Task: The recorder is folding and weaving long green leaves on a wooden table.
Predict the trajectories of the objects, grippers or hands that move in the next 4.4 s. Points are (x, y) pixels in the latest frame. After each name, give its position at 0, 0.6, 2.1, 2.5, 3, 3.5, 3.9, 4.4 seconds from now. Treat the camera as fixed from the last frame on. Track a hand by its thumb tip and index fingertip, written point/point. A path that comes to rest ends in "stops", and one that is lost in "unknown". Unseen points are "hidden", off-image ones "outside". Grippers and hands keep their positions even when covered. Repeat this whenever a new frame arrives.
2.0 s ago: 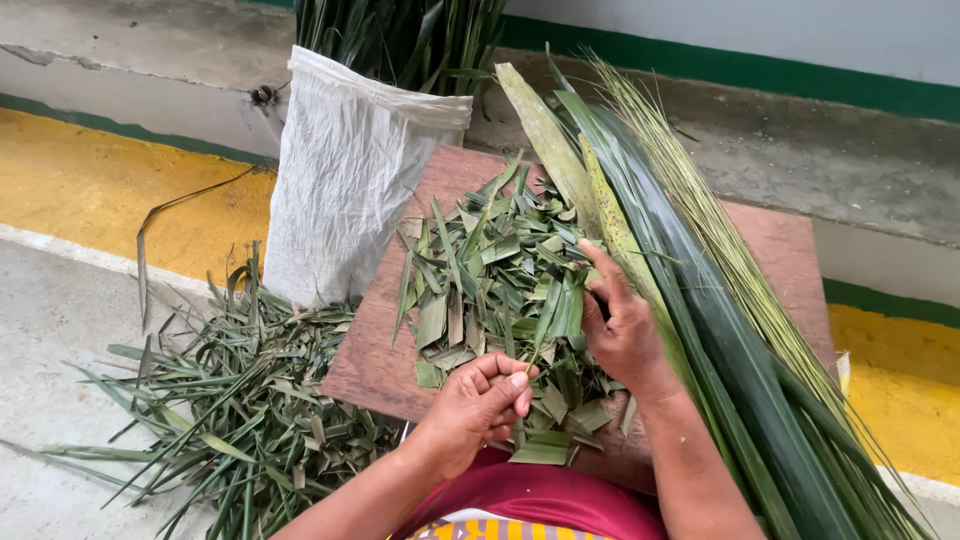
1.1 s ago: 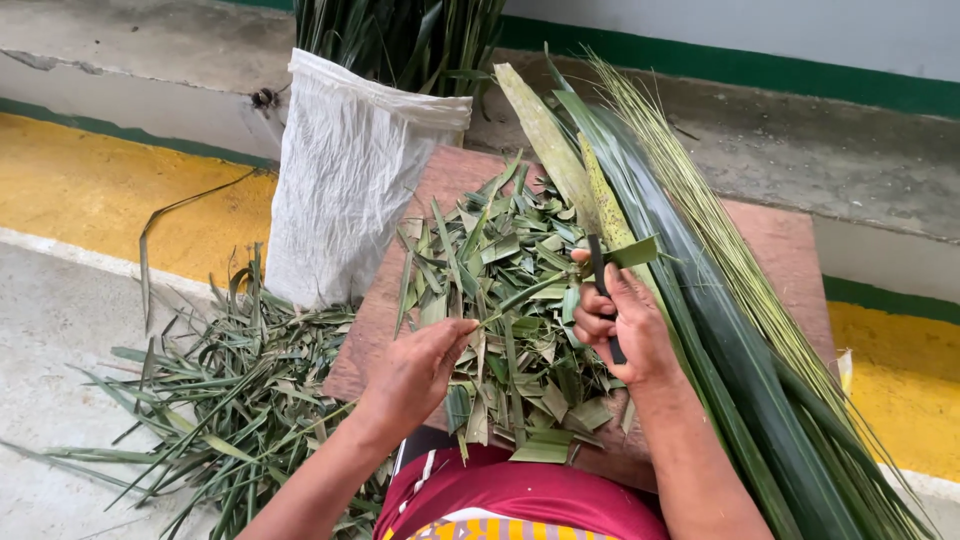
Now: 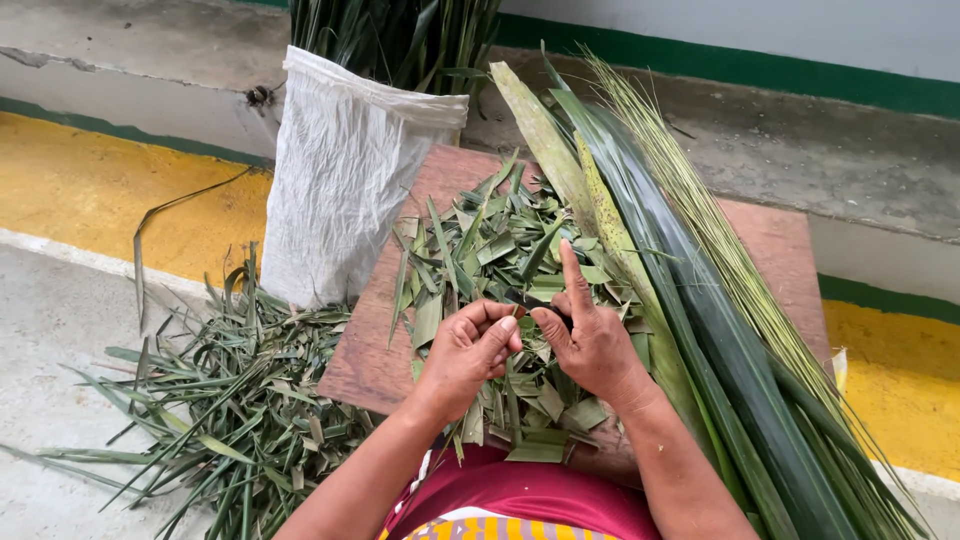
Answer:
small dark knife: (540, 306) hidden (580, 262) (571, 275) (550, 306) (565, 280) (578, 259) (558, 295)
thin green leaf with midrib: (525, 285) (545, 325) (556, 318) (535, 318) (526, 323) (560, 311) (553, 310) (533, 311)
left hand: (509, 319)/(518, 318) (515, 371)/(528, 368) (531, 357)/(542, 354) (522, 337)/(540, 332) (521, 330)/(538, 307) (530, 359)/(552, 334) (520, 363)/(538, 332) (511, 349)/(529, 319)
right hand: (534, 314)/(574, 242) (617, 263)/(619, 223) (593, 284)/(589, 265) (581, 291)/(583, 263) (550, 315)/(574, 247) (585, 283)/(620, 220) (588, 273)/(587, 241) (555, 306)/(617, 224)

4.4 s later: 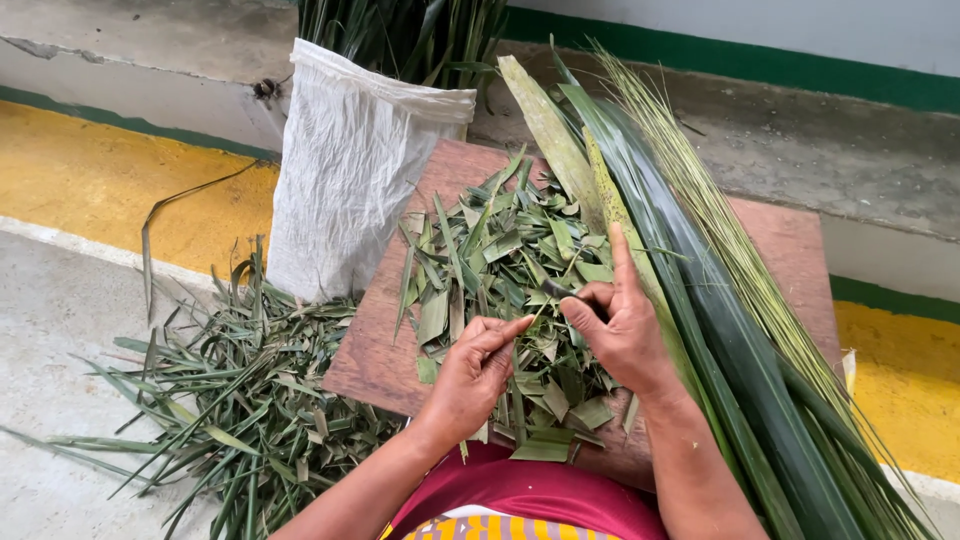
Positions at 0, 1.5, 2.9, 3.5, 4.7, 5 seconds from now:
small dark knife: (564, 294) (959, 214) (838, 434) (731, 426) (912, 51) (760, 122)
thin green leaf with midrib: (538, 310) (873, 131) hidden hidden hidden hidden
long yellow-speckled palm leaf: (639, 267) (639, 267) (639, 267) (619, 302) (756, 213) (669, 141)
left hand: (516, 347)/(534, 318) (367, 308)/(352, 271) (411, 368)/(408, 331) (414, 371)/(412, 337) (537, 369)/(555, 336) (518, 293)/(526, 226)
right hand: (561, 305)/(624, 224) (954, 225)/outside (805, 423)/(827, 423) (724, 429)/(750, 420) (805, 66)/(809, 90) (702, 95)/(688, 108)

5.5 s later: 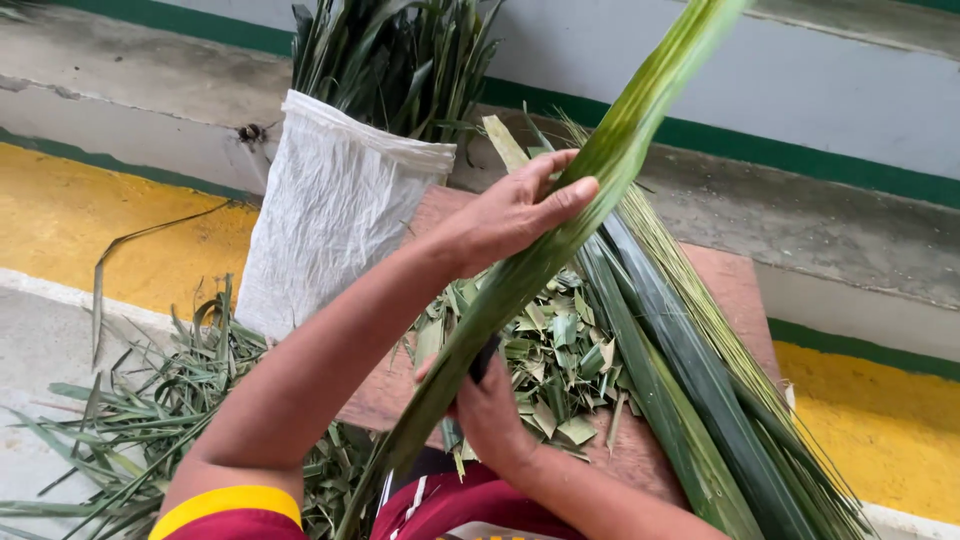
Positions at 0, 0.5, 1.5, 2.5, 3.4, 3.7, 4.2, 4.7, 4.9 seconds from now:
small dark knife: (483, 360) (560, 301) hidden (556, 308) (488, 359) (491, 350) (520, 322) (564, 293) (562, 300)
long yellow-speckled palm leaf: (547, 247) (496, 272) (560, 287) (535, 352) (492, 337) (513, 329) (515, 358) (488, 413) (452, 402)
short yellow-speckled leaf strip: hidden hidden hidden hidden hidden hidden (525, 283) (529, 331) (545, 318)
left hand: (583, 186)/(578, 155) (478, 315)/(478, 300) (535, 314)/(533, 321) (532, 367)/(529, 385) (477, 358)/(479, 347) (494, 362)/(496, 337) (498, 374)/(501, 352) (468, 422)/(482, 387) (443, 400)/(451, 390)
right hand: (452, 348)/(439, 362) (584, 286)/(555, 258) (566, 330)/(546, 303) (563, 324)/(588, 286) (505, 371)/(498, 313) (501, 360)/(498, 306) (533, 338)/(539, 285) (576, 313)/(570, 286) (599, 298)/(596, 269)

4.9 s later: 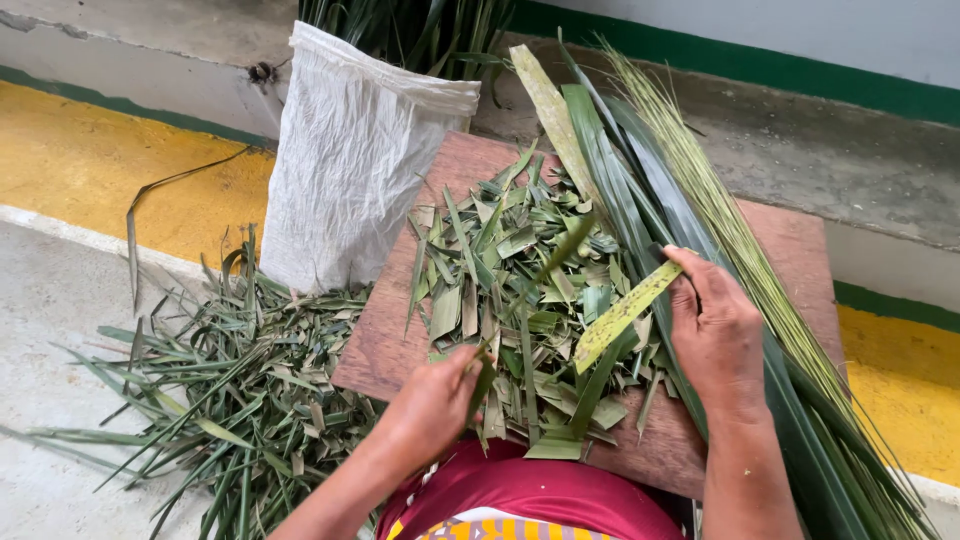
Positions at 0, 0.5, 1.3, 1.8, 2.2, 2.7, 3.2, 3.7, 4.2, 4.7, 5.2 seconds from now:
small dark knife: (622, 275) (616, 293) (584, 290) (676, 302) (607, 292) (559, 312) (626, 297) (682, 289) (557, 316) (604, 282) (617, 293)
long yellow-speckled palm leaf: (486, 368) (534, 314) (578, 299) (569, 327) (494, 356) (519, 374) (506, 402) (481, 420) (534, 326) (556, 320) (541, 344)
short yellow-speckled leaf strip: (624, 315) (585, 373) stops
left hand: (479, 370)/(488, 360) (526, 323)/(531, 310) (538, 349)/(560, 295) (511, 382)/(542, 332) (508, 328)/(518, 306) (554, 329)/(574, 334) (554, 363)/(549, 394) (516, 390)/(511, 421) (524, 344)/(524, 317) (543, 357)/(553, 317) (555, 322)/(545, 331)
right hand: (666, 276)/(668, 243) (632, 308)/(642, 259) (591, 313)/(589, 288) (677, 275)/(672, 257) (624, 305)/(622, 271) (571, 330)/(561, 304) (635, 319)/(628, 293) (681, 299)/(675, 267) (569, 335)/(566, 299) (606, 308)/(603, 283) (660, 294)/(648, 266)

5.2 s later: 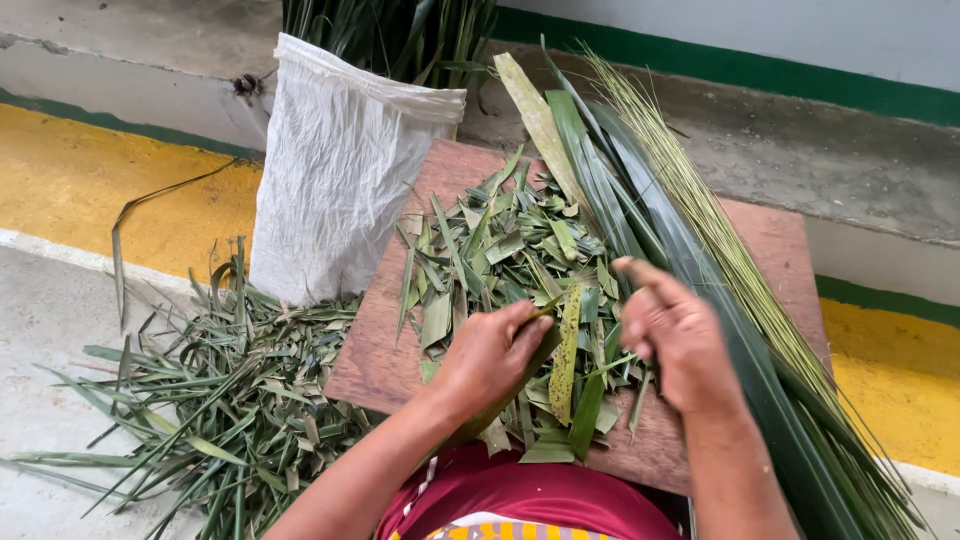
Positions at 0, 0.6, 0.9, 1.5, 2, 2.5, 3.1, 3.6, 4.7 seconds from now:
small dark knife: (607, 293) (623, 305) (632, 312) (628, 353) (615, 330) (603, 306) hidden hidden hidden
long yellow-speckled palm leaf: (533, 345) (530, 349) (541, 345) (536, 327) (548, 340) (532, 357) (518, 369) (504, 382) (594, 294)
left hand: (546, 324)/(537, 332) (561, 292)/(556, 281) (578, 311)/(572, 293) (562, 294)/(569, 292) (590, 304)/(597, 304) (588, 321)/(590, 332) (581, 329)/(581, 359) (571, 334)/(573, 360) (558, 327)/(563, 299)
right hand: (648, 293)/(636, 266) (591, 310)/(573, 294) (587, 312)/(584, 316) (624, 295)/(603, 286) (621, 309)/(609, 306) (609, 322)/(597, 306) (608, 338)/(634, 273) (630, 300)/(659, 246) (603, 304)/(626, 254)

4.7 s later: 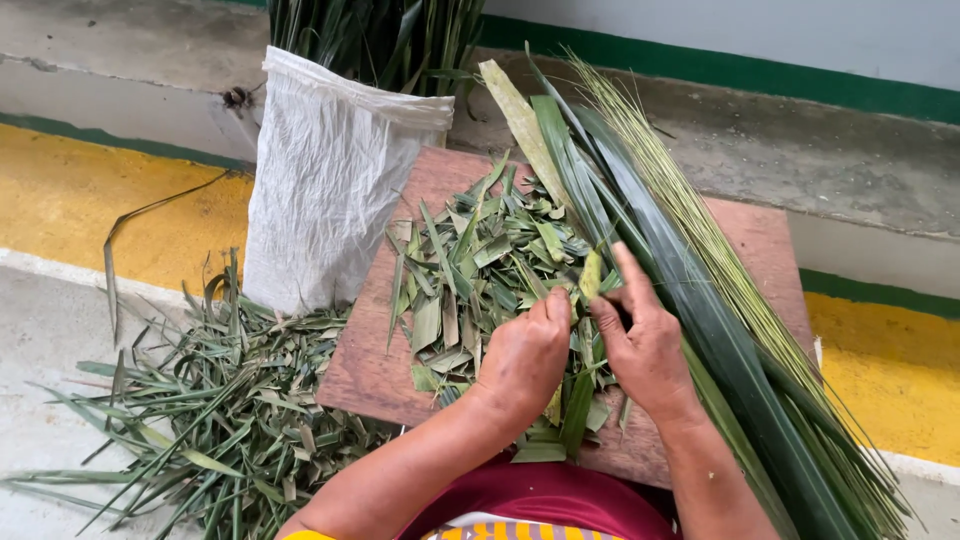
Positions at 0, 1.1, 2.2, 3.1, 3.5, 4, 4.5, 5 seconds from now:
small dark knife: hidden (572, 298) (596, 292) (581, 305) (575, 311) (581, 317) (587, 323) hidden
long yellow-speckled palm leaf: (582, 293) (569, 315) (518, 381) (515, 371) (508, 371) (521, 372) (522, 384) (510, 377)
left hand: (548, 327)/(552, 299) (538, 331)/(554, 288) (572, 329)/(579, 326) (569, 320)/(576, 319) (565, 326)/(579, 329) (570, 313)/(575, 313) (576, 322)/(588, 333) (557, 322)/(562, 330)
right hand: (591, 302)/(612, 252) (581, 317)/(570, 288) (599, 311)/(588, 284) (593, 326)/(572, 318) (589, 332)/(576, 309) (597, 326)/(579, 308) (597, 336)/(586, 319) (601, 328)/(593, 272)

